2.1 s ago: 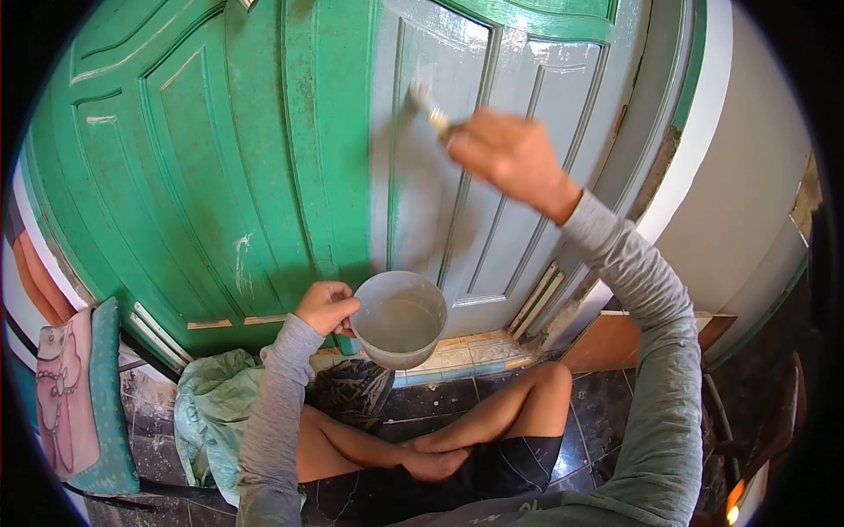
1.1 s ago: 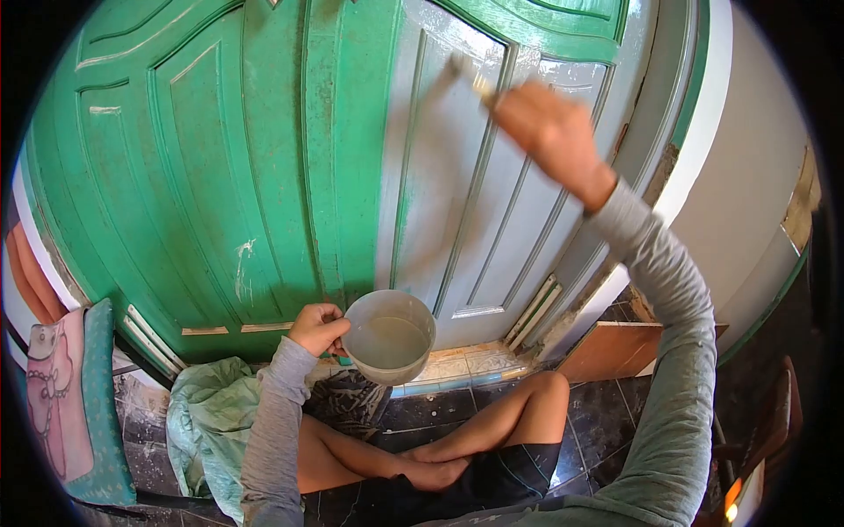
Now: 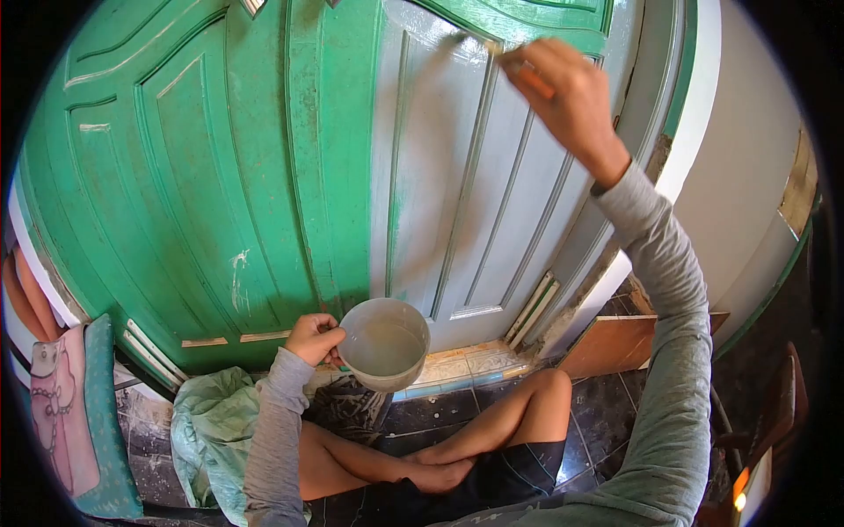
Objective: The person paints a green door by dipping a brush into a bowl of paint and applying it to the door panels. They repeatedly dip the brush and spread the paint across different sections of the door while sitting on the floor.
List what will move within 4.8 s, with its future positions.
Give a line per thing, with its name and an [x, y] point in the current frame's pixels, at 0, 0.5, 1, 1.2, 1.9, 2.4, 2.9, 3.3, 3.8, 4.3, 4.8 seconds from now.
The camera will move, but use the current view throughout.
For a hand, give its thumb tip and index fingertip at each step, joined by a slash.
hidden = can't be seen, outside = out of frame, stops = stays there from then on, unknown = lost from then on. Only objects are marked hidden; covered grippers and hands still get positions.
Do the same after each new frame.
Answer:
paintbrush with orange-tipped handle: [502, 59] [520, 60] [485, 42] [427, 174] [431, 231] [422, 352] [446, 319] [473, 303] [472, 307] [474, 295] [480, 294]
gray plastic paint bowl: [384, 344] [386, 342] [383, 344] [387, 347] [386, 346] [406, 356] [410, 351] [412, 341] stops
left hand: [342, 332]/[339, 338] [346, 329]/[341, 335] [344, 331]/[339, 337] [344, 334]/[340, 340] [347, 334]/[342, 338] [374, 342]/[366, 346] [375, 340]/[368, 343] [374, 329]/[366, 333] [378, 326]/[371, 330] stops
right hand: [511, 71]/[511, 61] [525, 59]/[529, 52] [488, 52]/[488, 39] [442, 182]/[438, 175] [436, 233]/[441, 221] [433, 354]/[430, 348] [449, 316]/[450, 309] [480, 300]/[482, 292] [480, 305]/[480, 298] [482, 296]/[482, 287] [485, 288]/[489, 284]

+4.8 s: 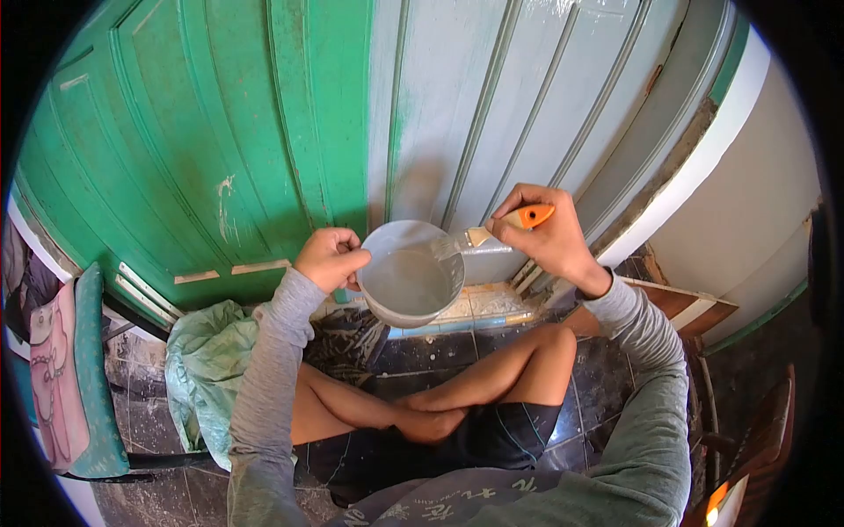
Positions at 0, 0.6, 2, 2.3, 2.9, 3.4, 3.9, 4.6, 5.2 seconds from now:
paintbrush with orange-tipped handle: [491, 232] [508, 220] [405, 61] outside outside outside outside outside outside
gray plastic paint bowl: [410, 273] [404, 268] [382, 281] [382, 280] [379, 282] [380, 284] [378, 289] [379, 288] [372, 291]
left hand: [366, 256]/[359, 259] [360, 250]/[353, 256] [339, 268]/[336, 272] [338, 268]/[335, 270] [336, 269]/[333, 273] [339, 273]/[334, 276] [336, 276]/[332, 281] [337, 276]/[333, 280] [329, 279]/[326, 284]
right hand: [497, 224]/[502, 220] [516, 211]/[520, 210] [428, 87]/[413, 79] outside outside outside outside outside outside

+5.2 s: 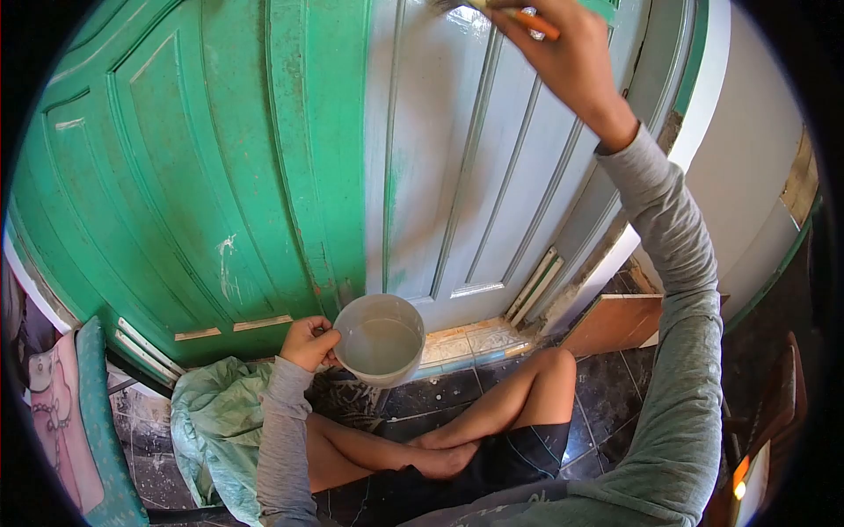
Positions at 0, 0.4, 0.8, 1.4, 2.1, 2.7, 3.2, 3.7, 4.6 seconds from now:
paintbrush with orange-tipped handle: [498, 9] [474, 151] [470, 191] [497, 227] [444, 332] [478, 301] [495, 299] [504, 297] [511, 288]
gray plastic paint bowl: [378, 340] [385, 345] [388, 344] [396, 344] [420, 345] [418, 341] [417, 333] [421, 331] [416, 321]
left hand: [336, 332]/[334, 337] [344, 334]/[342, 339] [348, 337]/[346, 341] [358, 335]/[353, 338] [383, 339]/[377, 343] [380, 336]/[374, 339] [377, 329]/[374, 332] [380, 326]/[378, 329] [375, 314]/[372, 319]
right hand: [496, 22]/[497, 7] [487, 158]/[482, 151] [480, 208]/[477, 204] [498, 234]/[504, 225] [451, 334]/[451, 328] [484, 291]/[486, 290] [501, 294]/[502, 292] [510, 292]/[513, 291] [519, 277]/[519, 278]

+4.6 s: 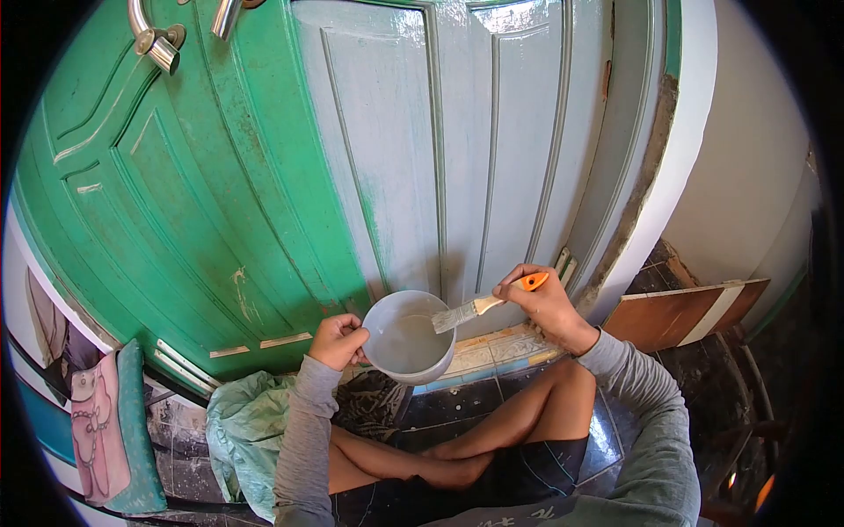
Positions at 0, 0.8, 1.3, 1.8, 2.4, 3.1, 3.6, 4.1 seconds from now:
paintbrush with orange-tipped handle: [492, 302] [439, 3] outside [448, 19] [414, 4] hidden hidden [424, 138]
gray plastic paint bowl: [407, 337] [395, 334] [391, 336] [389, 335] [387, 337] [388, 336] [383, 336] [381, 339]
left hand: [366, 331]/[365, 336] [352, 328]/[352, 333] [348, 329]/[347, 335] [348, 330]/[348, 336] [343, 334]/[343, 339] [345, 331]/[345, 336] [339, 333]/[339, 337] [337, 338]/[339, 343]
right hand: [499, 290]/[501, 291] [440, 3]/outside outside [446, 35]/[449, 18] [422, 7]/outside outside outside [434, 164]/[437, 160]

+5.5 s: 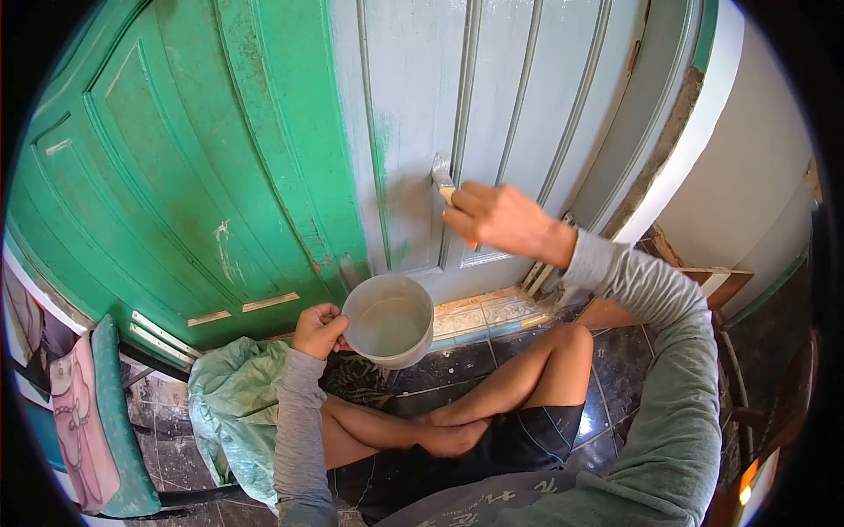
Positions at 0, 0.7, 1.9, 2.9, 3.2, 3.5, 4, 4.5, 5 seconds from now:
paintbrush with orange-tipped handle: [452, 200] [457, 183] [453, 316] [469, 332] [476, 334] [478, 337] [476, 338] [456, 335] [483, 336]
gray plastic paint bowl: [388, 321] [401, 318] [430, 330] [426, 353] [424, 350] [424, 348] [423, 344] [432, 349] [426, 344]
left hand: [345, 318]/[344, 322] [358, 314]/[357, 320] [400, 333]/[393, 337] [402, 362]/[399, 368] [400, 361]/[398, 366] [401, 360]/[399, 366] [402, 358]/[398, 365] [413, 362]/[408, 369] [406, 359]/[402, 367]
right hand: [466, 229]/[466, 217] [469, 217]/[468, 209] [461, 319]/[462, 312] [468, 335]/[472, 330] [476, 334]/[481, 329] [478, 336]/[483, 333] [475, 336]/[479, 334] [454, 337]/[459, 329] [481, 334]/[487, 332]

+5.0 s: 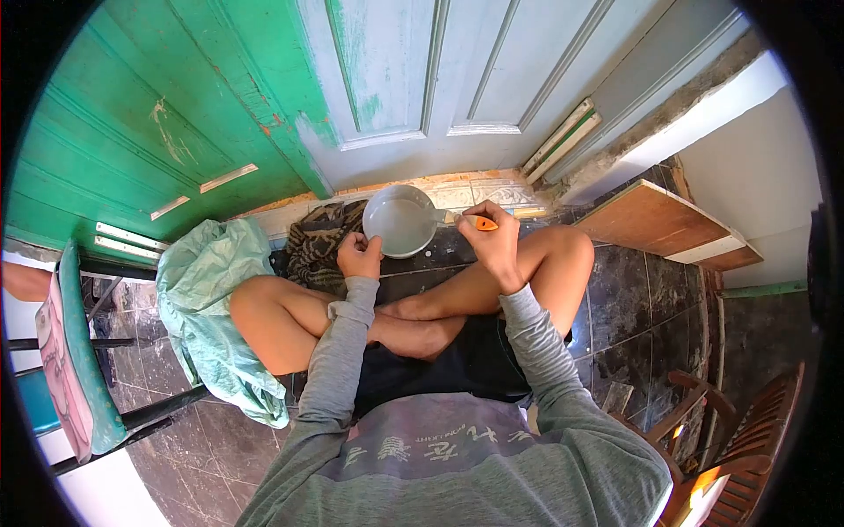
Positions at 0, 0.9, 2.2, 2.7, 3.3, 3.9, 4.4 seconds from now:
paintbrush with orange-tipped handle: [466, 220] [464, 227] [461, 227] [466, 215] [427, 163] [433, 150] outside
gray plastic paint bowl: [400, 221] [395, 217] [391, 217] [389, 210] [372, 219] stops
left hand: [375, 238]/[370, 247] [371, 235]/[367, 243] [367, 234]/[364, 241] [364, 228]/[360, 236] [351, 239]/[348, 248] stops
right hand: [463, 218]/[470, 216] [464, 225]/[470, 227] [469, 226]/[474, 229] [471, 212]/[473, 217] [432, 158]/[441, 168] [440, 144]/[445, 153] outside/[493, 11]

